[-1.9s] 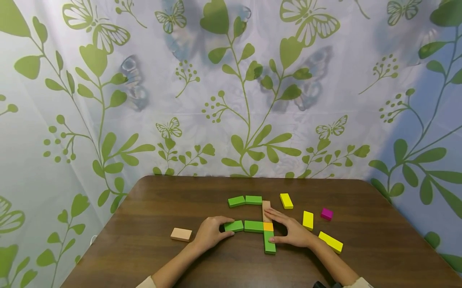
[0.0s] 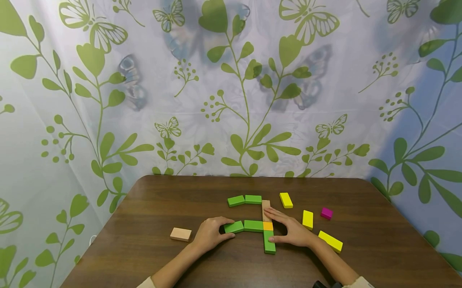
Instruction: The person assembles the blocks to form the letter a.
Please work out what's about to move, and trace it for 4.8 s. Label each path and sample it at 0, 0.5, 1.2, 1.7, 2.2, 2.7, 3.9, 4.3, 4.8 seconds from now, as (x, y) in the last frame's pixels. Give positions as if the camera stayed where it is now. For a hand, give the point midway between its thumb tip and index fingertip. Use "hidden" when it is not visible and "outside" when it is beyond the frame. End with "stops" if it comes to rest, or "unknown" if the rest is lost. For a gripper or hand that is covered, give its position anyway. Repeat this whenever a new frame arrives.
natural wood block: (180, 234) (180, 234) (182, 234) (187, 233) (212, 218) (209, 221) (207, 232) (212, 239) (215, 242)
left hand: (238, 229) (226, 226) (186, 232) (191, 232) (215, 219) (211, 222) (210, 233) (215, 239) (219, 243)

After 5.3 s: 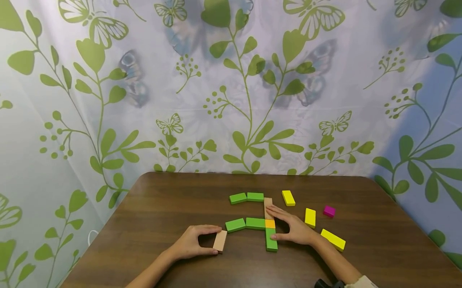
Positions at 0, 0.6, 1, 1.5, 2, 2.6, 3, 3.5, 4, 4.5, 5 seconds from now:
yellow rectangular block: (289, 198) (289, 198) (289, 198) (289, 198) (289, 198) (288, 197) (277, 202) (243, 253) (238, 262) (238, 262) (231, 261)

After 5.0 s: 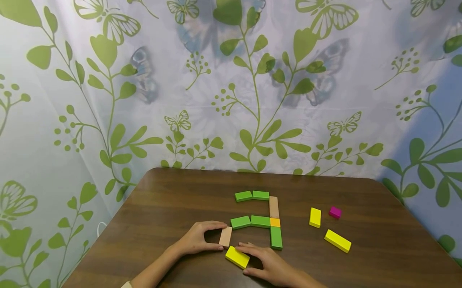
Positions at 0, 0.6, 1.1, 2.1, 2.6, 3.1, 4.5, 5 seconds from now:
right hand: (243, 259) (242, 260) (242, 260) (242, 261) (242, 261) (241, 261) (270, 227) (314, 211)

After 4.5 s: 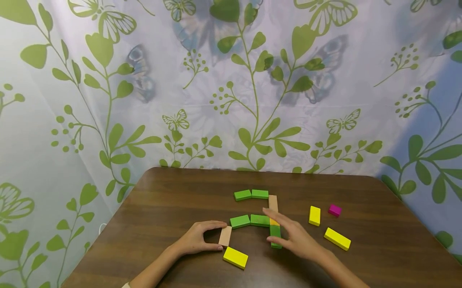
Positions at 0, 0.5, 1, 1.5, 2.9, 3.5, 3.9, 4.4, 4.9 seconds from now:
yellow rectangular block: (315, 215) (315, 215) (314, 214) (273, 231) (264, 266) (269, 265) (268, 263) (262, 260) (260, 262)
right hand: (270, 226) (313, 210) (315, 214) (274, 232) (263, 267) (272, 267) (269, 265) (263, 261) (262, 263)

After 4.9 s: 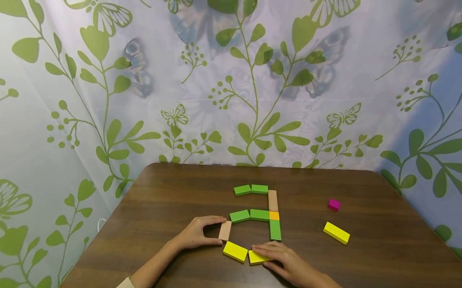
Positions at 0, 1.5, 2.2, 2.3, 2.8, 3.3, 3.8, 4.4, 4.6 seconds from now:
magenta cube: (334, 205) hidden (334, 204) (332, 204) (298, 221) (291, 243) (289, 246) (283, 251) (281, 250)
right hand: (262, 258) (316, 198) (339, 205) (338, 204) (304, 224) (296, 244) (296, 248) (288, 252) (287, 251)

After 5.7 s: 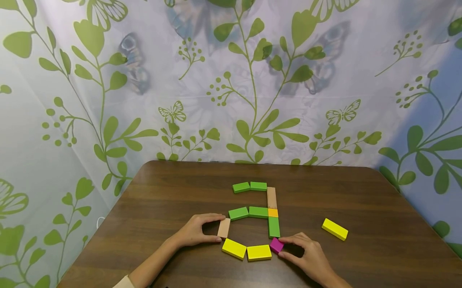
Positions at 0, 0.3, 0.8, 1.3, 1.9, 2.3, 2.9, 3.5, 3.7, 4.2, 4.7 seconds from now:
right hand: (282, 248) (281, 248) (280, 249) (280, 248) (280, 247) (279, 247) (279, 244) (243, 257) stops

